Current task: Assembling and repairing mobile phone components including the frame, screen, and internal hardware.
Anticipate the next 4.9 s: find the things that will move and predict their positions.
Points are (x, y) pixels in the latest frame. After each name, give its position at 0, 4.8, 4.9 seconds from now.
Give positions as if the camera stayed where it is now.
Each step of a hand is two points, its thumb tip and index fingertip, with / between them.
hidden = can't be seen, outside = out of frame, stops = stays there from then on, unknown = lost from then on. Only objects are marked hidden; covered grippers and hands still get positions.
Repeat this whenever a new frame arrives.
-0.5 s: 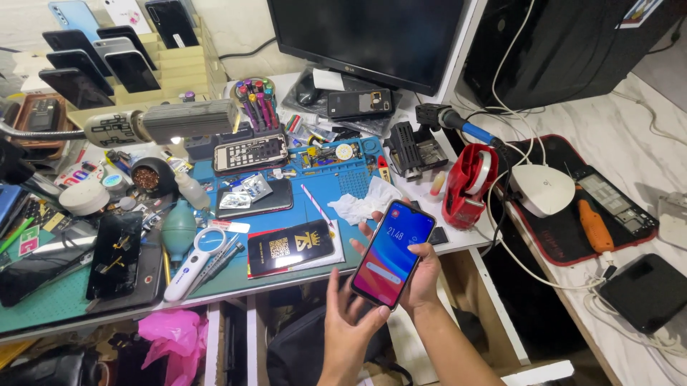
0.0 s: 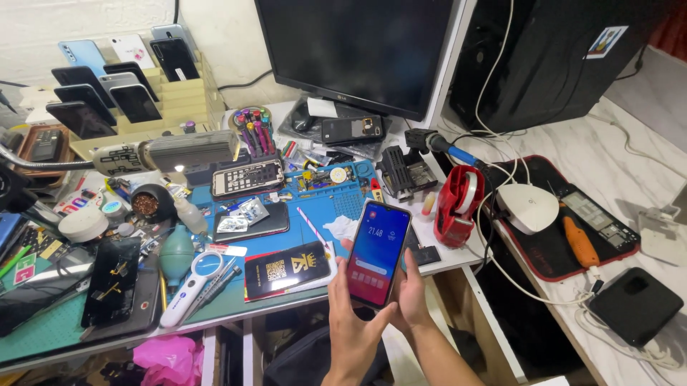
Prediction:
left hand: (394, 303)/(342, 259) (446, 362)/(446, 359) (442, 355)/(441, 354)
right hand: (405, 249)/(364, 246) (658, 250)/(653, 201) (489, 233)/(500, 205)

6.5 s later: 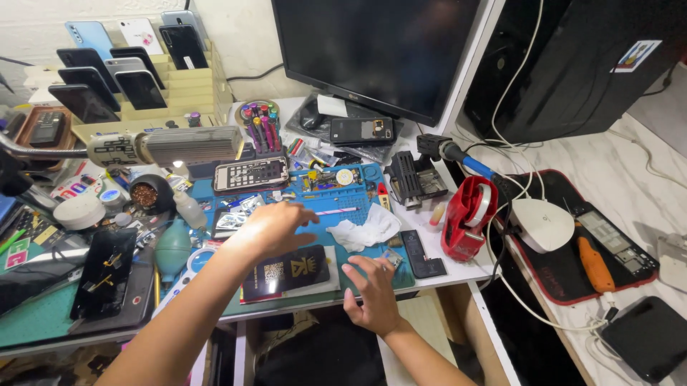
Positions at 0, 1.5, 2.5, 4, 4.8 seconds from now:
crumpled white tissue: (365, 229) (365, 229) (388, 223) (425, 232) (368, 213)
left hand: (314, 238)/(315, 220) (291, 292)/(312, 237) (388, 235)/(392, 230) (384, 219)/(381, 217) (351, 213)/(354, 207)
right hand: (348, 289)/(345, 269) (410, 263)/(420, 240) (397, 253)/(404, 229) (450, 243)/(452, 233) (411, 252)/(418, 231)

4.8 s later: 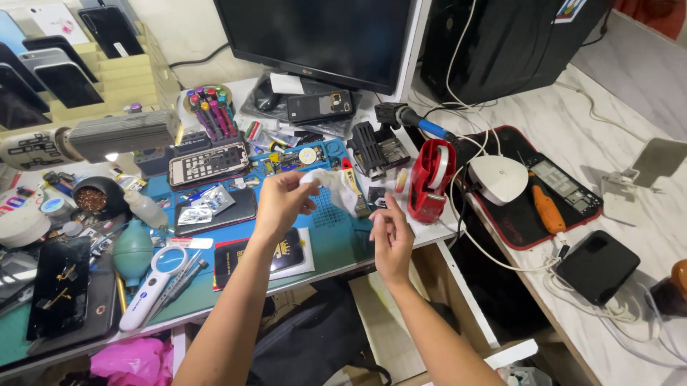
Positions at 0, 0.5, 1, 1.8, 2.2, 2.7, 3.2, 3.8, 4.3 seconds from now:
left hand: (317, 188)/(319, 182) (329, 218)/(339, 204) (324, 207)/(337, 179) (188, 225)/(206, 198) (192, 231)/(212, 214) (188, 226)/(206, 218) (193, 208)/(194, 206) (246, 277)/(245, 248) (247, 283)/(257, 254)
right hand: (380, 219)/(384, 198) (392, 217)/(398, 195) (389, 217)/(394, 196) (338, 248)/(333, 228) (339, 246)/(332, 224) (340, 243)/(334, 222) (341, 242)/(334, 221) (343, 240)/(339, 218) (345, 240)/(341, 217)

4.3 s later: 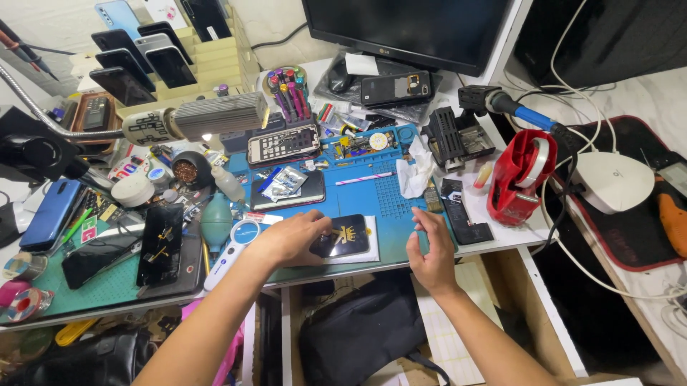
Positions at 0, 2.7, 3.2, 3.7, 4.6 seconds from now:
pink banknotes: hidden outside outside outside (371, 292)
right hand: (415, 232)/(415, 208) outside outside outside/(652, 357) (428, 318)/(418, 294)

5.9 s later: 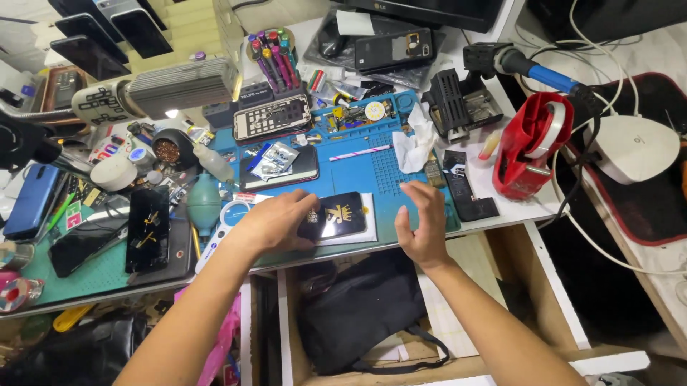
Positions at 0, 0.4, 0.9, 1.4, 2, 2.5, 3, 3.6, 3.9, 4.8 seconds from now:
backless phone with gold logo on screen: (324, 218) (327, 216) (328, 210) (326, 204) (325, 196) (333, 162) (386, 219) (394, 220) (422, 198) (417, 216)
left hand: (304, 250)/(312, 211) (300, 247)/(314, 209) (306, 242)/(318, 212) (299, 234)/(312, 208) (288, 220)/(309, 205) (308, 206)/(315, 176) (365, 243)/(376, 217) (364, 241)/(360, 214) (299, 218)/(293, 202) (261, 204)/(270, 186)
right hand: (404, 207)/(401, 186) (404, 205)/(402, 184) (404, 204)/(401, 186) (403, 204)/(401, 186) (403, 206)/(400, 186) (394, 209)/(400, 176) (373, 243)/(353, 219) (378, 222)/(361, 211) (401, 204)/(384, 186) (396, 203)/(377, 190)

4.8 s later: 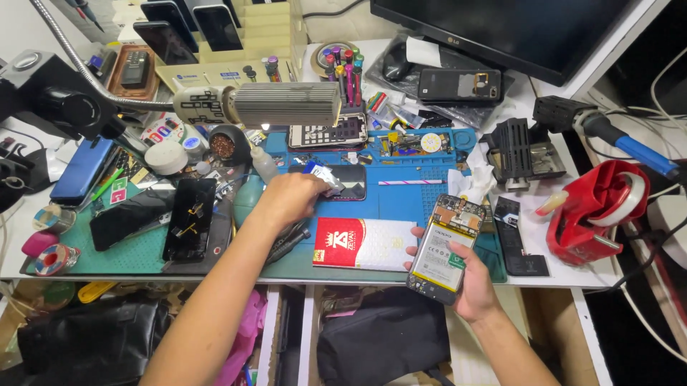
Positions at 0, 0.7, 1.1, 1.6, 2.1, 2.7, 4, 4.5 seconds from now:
silver and blue foil sachets: (323, 178) (315, 176) (329, 176) (332, 176) (337, 184) (326, 185) stops
backless phone with gold logo on screen: (447, 249) (443, 249) (442, 249) (441, 249) (446, 242) (421, 273) (441, 298) (439, 304)
left hand: (304, 212)/(316, 196) (312, 164)/(321, 161) (317, 178)/(322, 183) (325, 183)/(326, 185) (329, 196)/(342, 171) (424, 299)/(428, 265) (440, 326)/(443, 279) (434, 330)/(439, 297)
right hand: (450, 242)/(428, 224) (447, 244)/(427, 223) (446, 243)/(426, 224) (446, 244)/(427, 224) (451, 239)/(422, 220) (425, 276)/(403, 261) unknown

